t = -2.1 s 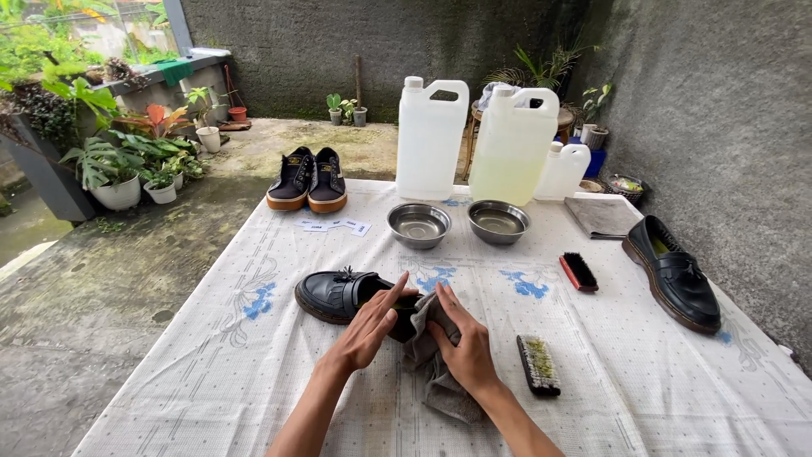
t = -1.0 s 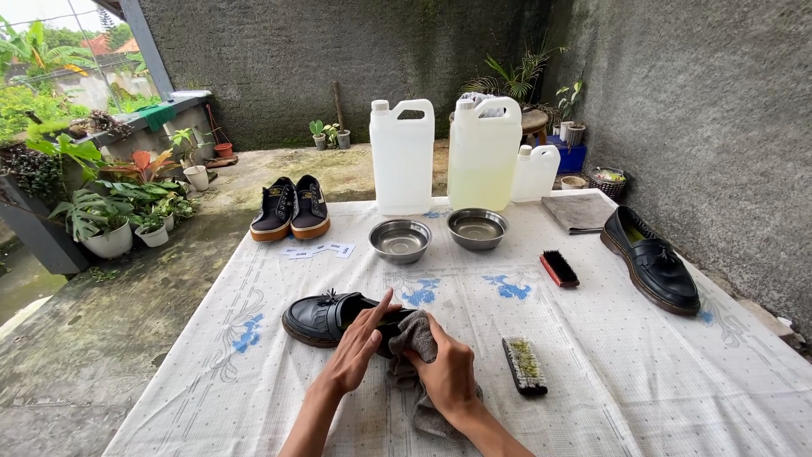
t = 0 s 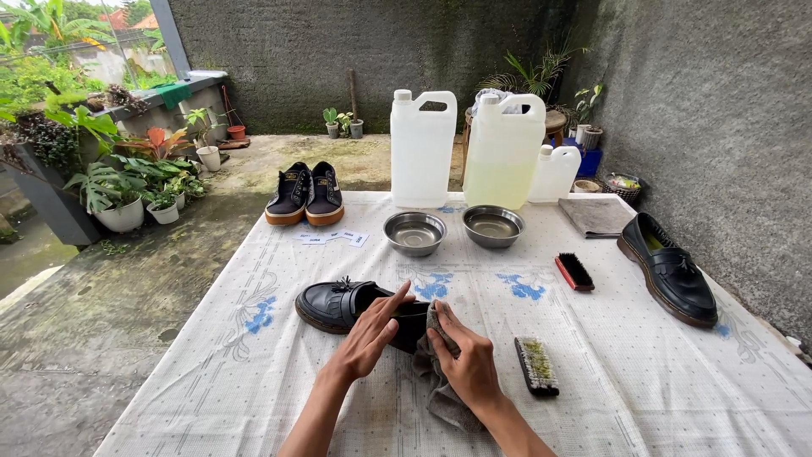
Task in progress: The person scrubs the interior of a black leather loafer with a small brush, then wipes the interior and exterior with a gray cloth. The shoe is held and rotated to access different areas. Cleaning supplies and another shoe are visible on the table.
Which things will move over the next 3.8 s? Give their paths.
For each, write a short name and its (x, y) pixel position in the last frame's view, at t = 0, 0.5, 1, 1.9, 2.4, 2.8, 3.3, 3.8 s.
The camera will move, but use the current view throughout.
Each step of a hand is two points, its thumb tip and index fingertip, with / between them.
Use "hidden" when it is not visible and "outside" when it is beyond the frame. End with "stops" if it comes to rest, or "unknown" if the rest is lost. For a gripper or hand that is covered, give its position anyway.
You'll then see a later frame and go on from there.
gray wiping cloth: (443, 372) (448, 383) (445, 377) (440, 384) (440, 395) (447, 380) stops
right hand: (428, 334)/(439, 305) (436, 342)/(441, 322) (436, 330)/(442, 307) (436, 345)/(440, 346) (421, 356)/(423, 352) (430, 320)/(436, 310) (447, 333)/(444, 322) (441, 339)/(437, 322)

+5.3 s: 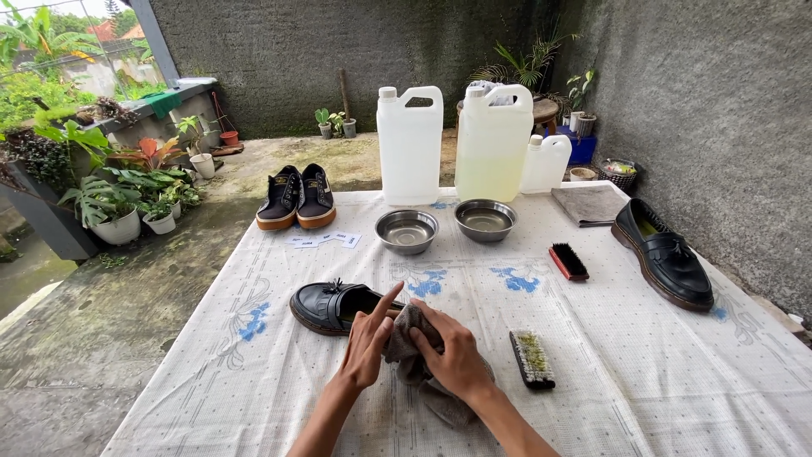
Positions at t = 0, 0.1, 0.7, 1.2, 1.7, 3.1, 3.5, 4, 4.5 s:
black leather tassel loafer: (353, 312) (352, 312) (368, 318) (399, 344) (393, 346) (388, 314) (387, 313) (376, 306) (376, 302)
gray wiping cloth: (425, 368) (426, 367) (439, 372) (458, 358) (474, 370) (458, 396) (455, 406) (455, 392) (443, 392)
left hand: (388, 316)/(405, 283) (391, 317)/(404, 282) (348, 332)/(386, 313) (409, 368)/(428, 357) (402, 380)/(418, 299) (398, 332)/(374, 355) (403, 318)/(378, 346) (386, 313)/(393, 342) (393, 360)/(403, 307)
right hand: (409, 332)/(412, 297) (410, 338)/(417, 301) (437, 324)/(434, 318) (464, 301)/(462, 319) (479, 292)/(467, 296) (429, 342)/(427, 325) (386, 373)/(401, 376) (428, 333)/(433, 327) (403, 354)/(416, 309)

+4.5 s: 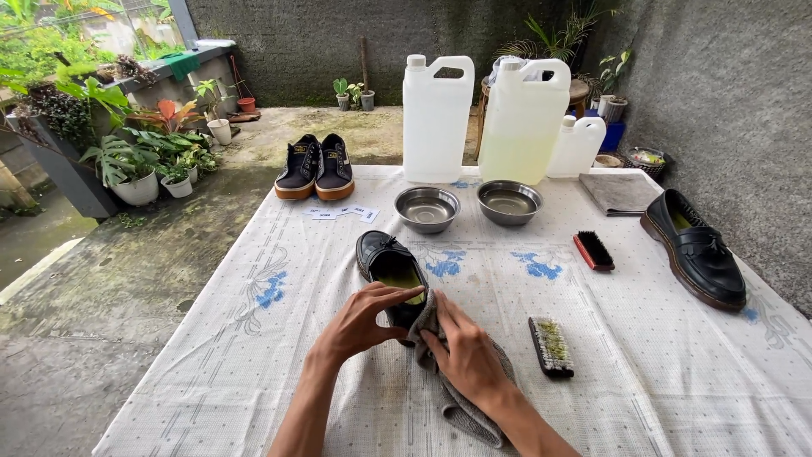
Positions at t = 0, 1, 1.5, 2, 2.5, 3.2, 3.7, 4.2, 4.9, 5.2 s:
black leather tassel loafer: (396, 279) (394, 281) (384, 282) (382, 280) (380, 283) (372, 286) stops
gray wiping cloth: (459, 374) (458, 380) (454, 371) (457, 377) (468, 374) (478, 367) (470, 378) (458, 394) (461, 382) (466, 383)
left hand: (409, 338)/(423, 286) (412, 349)/(426, 284) (420, 347)/(429, 279) (413, 344)/(431, 276) (423, 370)/(431, 278) (428, 368)/(427, 271) (426, 376)/(426, 270) (425, 364)/(426, 270) stops
right hand: (421, 333)/(436, 290) (433, 332)/(431, 319) (444, 302)/(445, 284) (430, 329)/(414, 321) (445, 326)/(418, 312) (466, 294)/(461, 281) (460, 314)/(462, 304) (430, 349)/(422, 335) (426, 330)/(432, 333) (410, 345)/(432, 362)

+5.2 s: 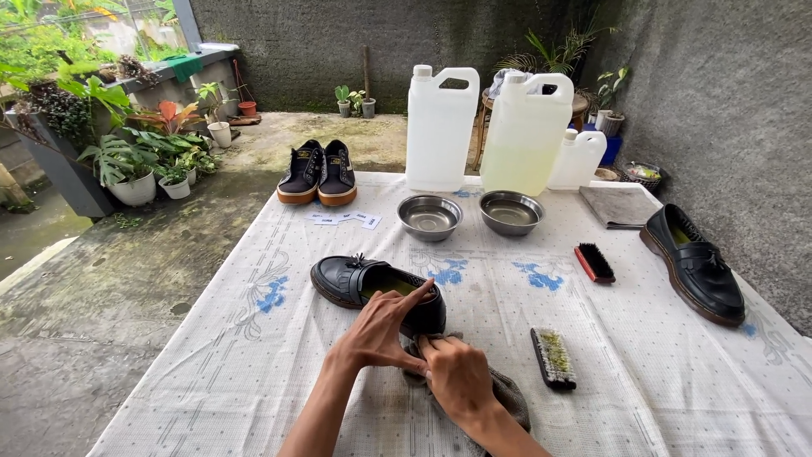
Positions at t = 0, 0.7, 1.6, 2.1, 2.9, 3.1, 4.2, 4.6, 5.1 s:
black leather tassel loafer: (379, 292) (380, 294) (379, 293) (376, 293) (379, 293) (378, 292) (381, 295) (380, 301) (417, 294)
gray wiping cloth: (469, 394) (472, 387) (466, 381) (464, 376) (469, 385) (467, 386) (477, 393) (511, 367) (646, 374)
left hand: (431, 376)/(430, 279) (430, 369)/(431, 279) (430, 374)/(429, 278) (428, 352)/(437, 289) (427, 347)/(436, 286) (404, 333)/(435, 285) (428, 347)/(435, 292) (442, 344)/(426, 313) (445, 333)/(426, 321)
right hand: (413, 354)/(435, 372) (439, 326)/(447, 298) (431, 337)/(447, 292) (443, 319)/(451, 280) (439, 326)/(444, 290) (431, 338)/(443, 307) (448, 340)/(446, 320) (502, 309)/(496, 299) (647, 339)/(663, 322)

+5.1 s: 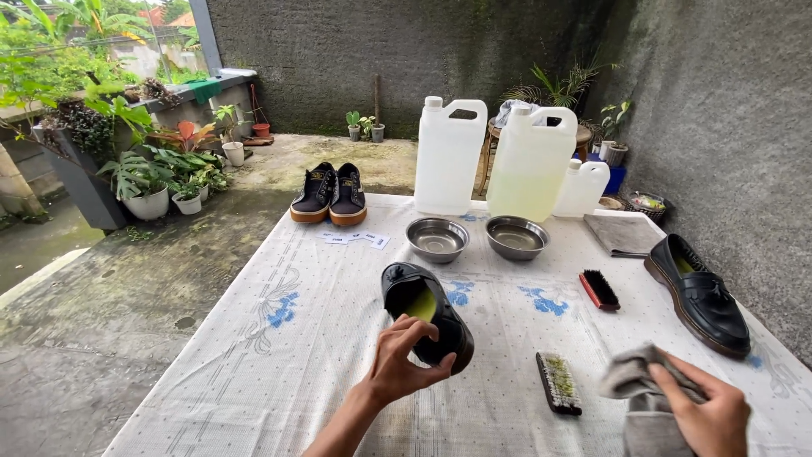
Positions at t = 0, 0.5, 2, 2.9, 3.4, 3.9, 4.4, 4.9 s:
black leather tassel loafer: (426, 315) (456, 344) (454, 334) (449, 331) (449, 332) (449, 332) (457, 337) (458, 333)
gray wiping cloth: (652, 404) (678, 423) (697, 410) stops
scrub brush with white and yellow bristles: (557, 382) (557, 382) (560, 353) (556, 360) (557, 363) (559, 358) (551, 357) (546, 354)
left hand: (453, 355)/(435, 342) (473, 404)/(485, 390) (426, 343)/(384, 342) (414, 318)/(378, 330) (416, 321)/(380, 331) (415, 317)/(380, 329) (439, 354)/(452, 351) (432, 380)/(447, 354)
right hand: (653, 369)/(669, 353) (654, 384)/(675, 363) (547, 385)/(570, 312) (546, 384)/(559, 328) (548, 397)/(556, 333) (552, 382)/(552, 339) (545, 381)/(547, 340) (537, 386)/(548, 327)

